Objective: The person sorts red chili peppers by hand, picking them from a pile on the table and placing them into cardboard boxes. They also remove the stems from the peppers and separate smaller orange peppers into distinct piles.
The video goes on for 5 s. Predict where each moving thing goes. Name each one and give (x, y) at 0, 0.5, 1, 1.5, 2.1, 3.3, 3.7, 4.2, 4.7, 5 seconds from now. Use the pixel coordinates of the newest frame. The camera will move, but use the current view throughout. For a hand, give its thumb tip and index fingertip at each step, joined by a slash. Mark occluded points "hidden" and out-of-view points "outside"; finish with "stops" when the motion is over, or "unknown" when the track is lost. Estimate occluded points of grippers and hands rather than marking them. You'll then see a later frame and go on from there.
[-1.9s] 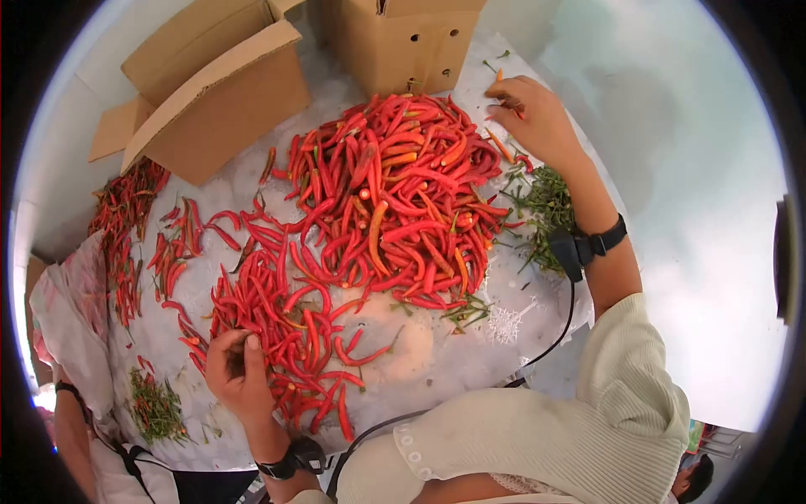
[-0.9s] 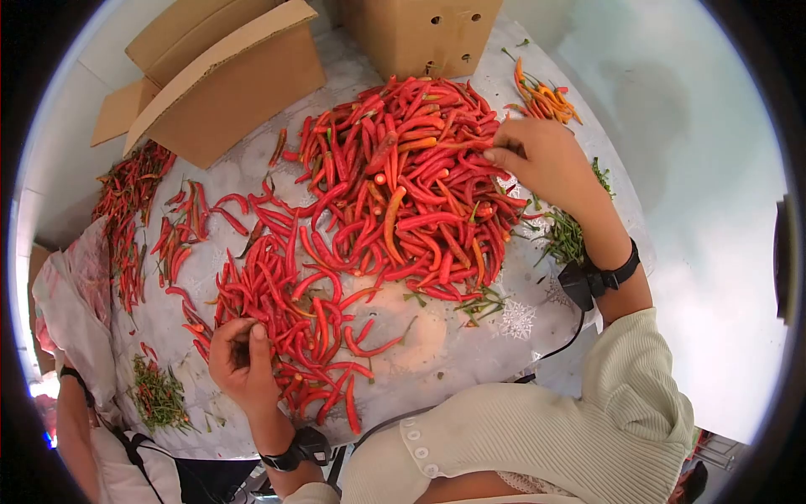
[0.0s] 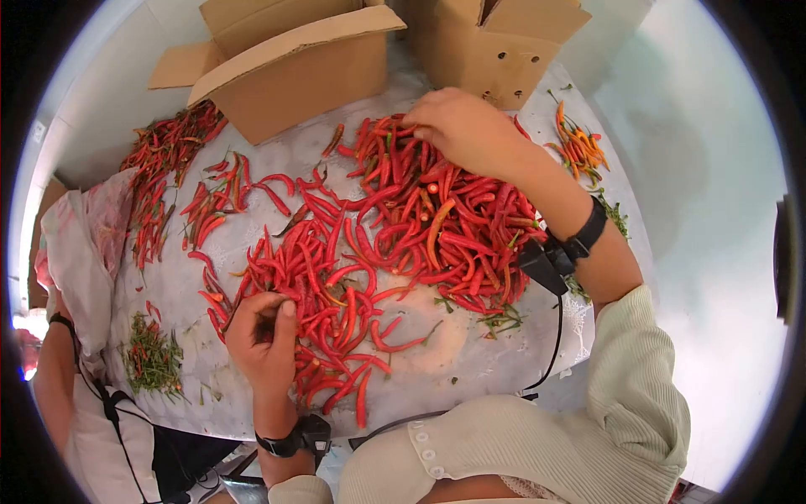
bunch of red and green chili peppers: hidden (417, 96) (395, 136) (432, 107) (445, 148) (431, 169) (512, 46) hidden outside outside
right hand: (422, 136)/(412, 122) (426, 107)/(423, 95) (404, 157)/(403, 138) (446, 111)/(429, 97) (455, 155)/(445, 147) (439, 176)/(432, 160) (493, 51)/(497, 63) unknown

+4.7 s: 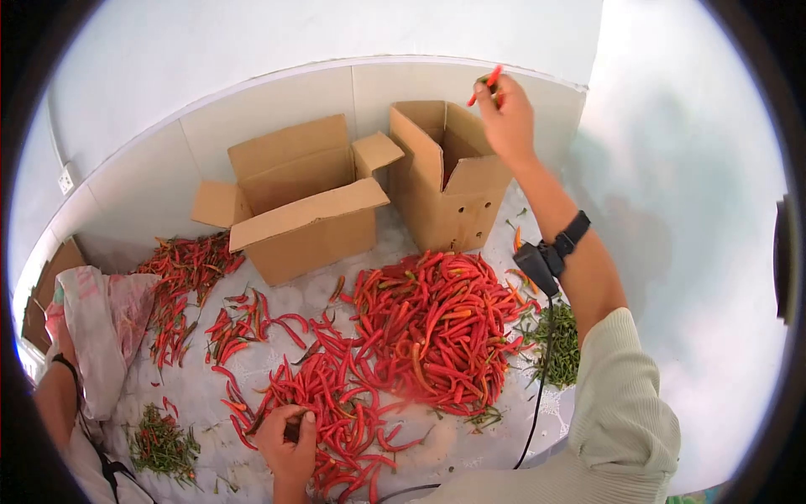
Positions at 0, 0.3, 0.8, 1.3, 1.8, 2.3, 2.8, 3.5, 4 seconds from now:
bunch of red and green chili peppers: (490, 86) (491, 122) (491, 168) hidden hidden hidden hidden hidden hidden
bunch of greenish-orange chili peppers: hidden hidden hidden (412, 266) (411, 259) (395, 270) (403, 255) (388, 265) (408, 262)
right hand: (471, 90)/(482, 91) (490, 97)/(469, 101) (488, 147)/(458, 153) (412, 278)/(408, 268) (411, 256)/(406, 250) (393, 288)/(404, 275) (405, 267)/(406, 258) (381, 276)/(383, 272) (397, 256)/(395, 264)

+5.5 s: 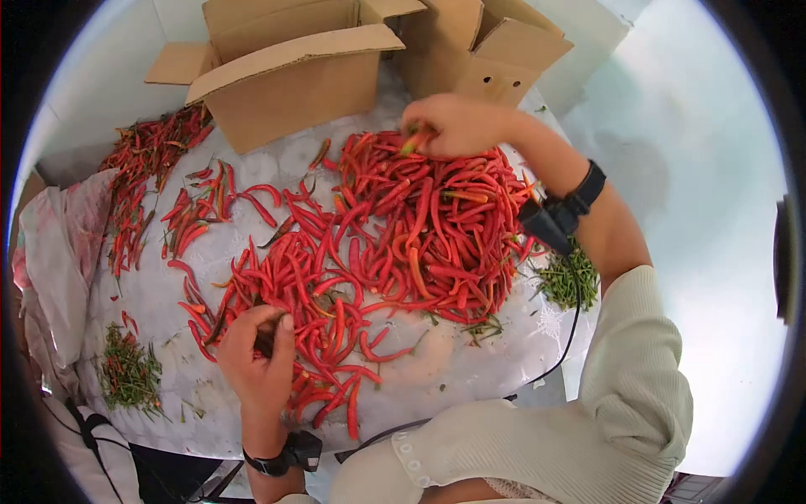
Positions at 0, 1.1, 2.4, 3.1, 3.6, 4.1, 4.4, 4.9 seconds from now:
bunch of greenish-orange chili peppers: (417, 136) (475, 152) hidden hidden hidden hidden hidden hidden
handful of red chili peppers: hidden hidden hidden hidden hidden (250, 300) (243, 306) (186, 323)
left hand: (286, 316)/(277, 313) (291, 311)/(282, 309) (240, 306)/(228, 300) (225, 302)/(215, 295) (259, 320)/(248, 307) (243, 312)/(234, 294) (257, 312)/(248, 290) (201, 304)/(203, 296)
right hand: (419, 152)/(417, 138) (479, 168)/(467, 148) (318, 284)/(304, 255) (287, 307)/(272, 300) (316, 288)/(310, 278) (274, 306)/(274, 294) (265, 310)/(270, 308) (298, 312)/(293, 294)

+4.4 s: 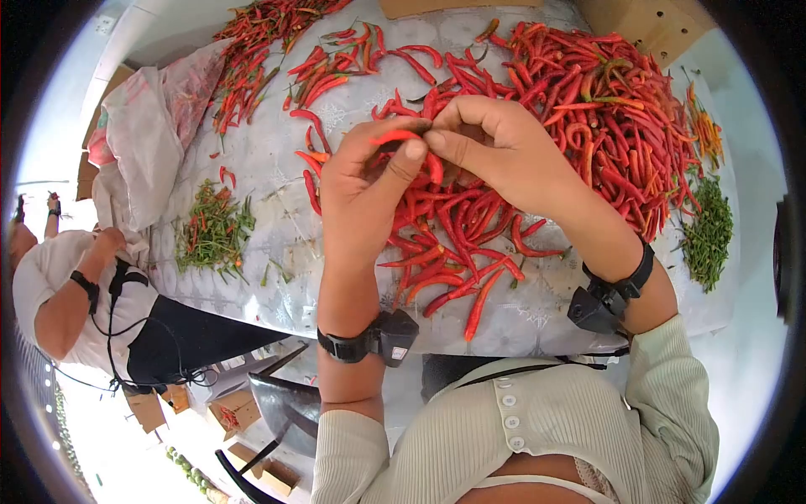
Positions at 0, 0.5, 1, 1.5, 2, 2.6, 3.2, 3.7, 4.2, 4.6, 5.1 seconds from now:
handful of red chili peppers: (398, 136) (309, 152) (386, 138) (322, 149) (364, 143) (296, 169) (387, 159) (354, 172) (324, 161) (332, 172) (308, 154)
left hand: (415, 147)/(407, 121) (337, 130)/(340, 123) (402, 137)/(399, 127) (314, 126)/(325, 122) (385, 140)/(384, 127) (279, 135)/(302, 160) (407, 157)/(411, 153) (333, 141)/(370, 146) (333, 134)/(347, 135) (319, 133)/(338, 140) (323, 144)/(315, 136)
right hand: (431, 141)/(431, 147) (455, 170)/(453, 149) (434, 154)/(429, 151) (434, 186)/(431, 165) (425, 142)/(421, 154) (436, 194)/(435, 176) (438, 146)/(438, 137) (445, 201)/(449, 184) (446, 134)/(445, 132) (421, 177)/(427, 165) (423, 189)/(414, 174)

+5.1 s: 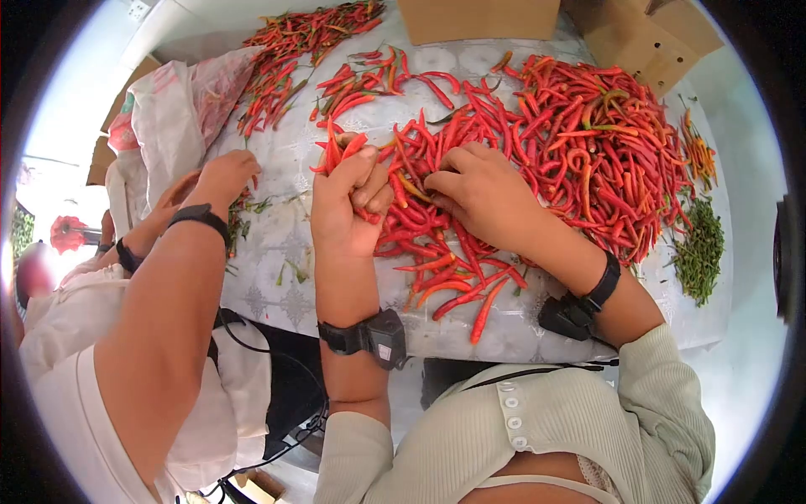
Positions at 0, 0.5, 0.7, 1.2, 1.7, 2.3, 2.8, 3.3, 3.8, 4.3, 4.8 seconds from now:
handful of red chili peppers: (345, 157) (379, 154) (411, 158) (351, 163) (362, 160) (368, 158) (429, 159) (372, 156) (434, 172) (389, 168) (393, 169)
short dark red chili piece with stem: hidden (456, 158) (458, 161) (726, 86) (474, 50) stops
left hand: (360, 150)/(353, 142) (406, 144)/(411, 146) (435, 160)/(429, 157) (357, 137)/(356, 149) (378, 139)/(373, 149) (389, 140)/(389, 144) (453, 166)/(440, 149) (391, 143)/(388, 146) (463, 179)/(448, 169) (401, 145)/(408, 145) (403, 149)/(412, 148)
right hand: (441, 200)/(433, 186) (468, 143)/(458, 142) (469, 147)/(459, 147) (712, 122)/(712, 96) (511, 193)/(500, 183) (489, 156)/(489, 150) (463, 174)/(461, 167) (466, 243)/(478, 220) (466, 176)/(462, 170) (478, 200)/(461, 188) (480, 204)/(469, 194)

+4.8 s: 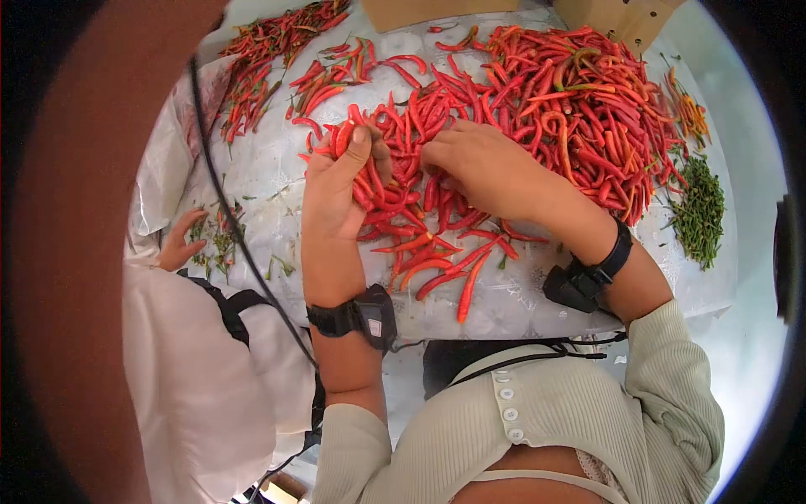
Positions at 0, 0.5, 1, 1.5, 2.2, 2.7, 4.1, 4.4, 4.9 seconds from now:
handful of red chili peppers: (353, 151) (382, 141) (404, 138) (370, 130) (321, 138) (323, 137) (343, 152) (343, 139) (322, 153)
left hand: (359, 131)/(370, 129) (401, 138)/(395, 130) (423, 133)/(415, 123) (405, 119)/(377, 116) (340, 117)/(331, 127) (347, 120)/(336, 132) (336, 119)/(355, 122) (356, 127)/(368, 133) (311, 126)/(327, 133)
right hand: (451, 177)/(438, 168) (458, 144)/(452, 128) (476, 152)/(469, 139) (467, 181)/(470, 167) (455, 147)/(443, 134) (442, 120)/(428, 105) (397, 110)/(389, 122) (395, 138)/(389, 130) (448, 124)/(448, 114)

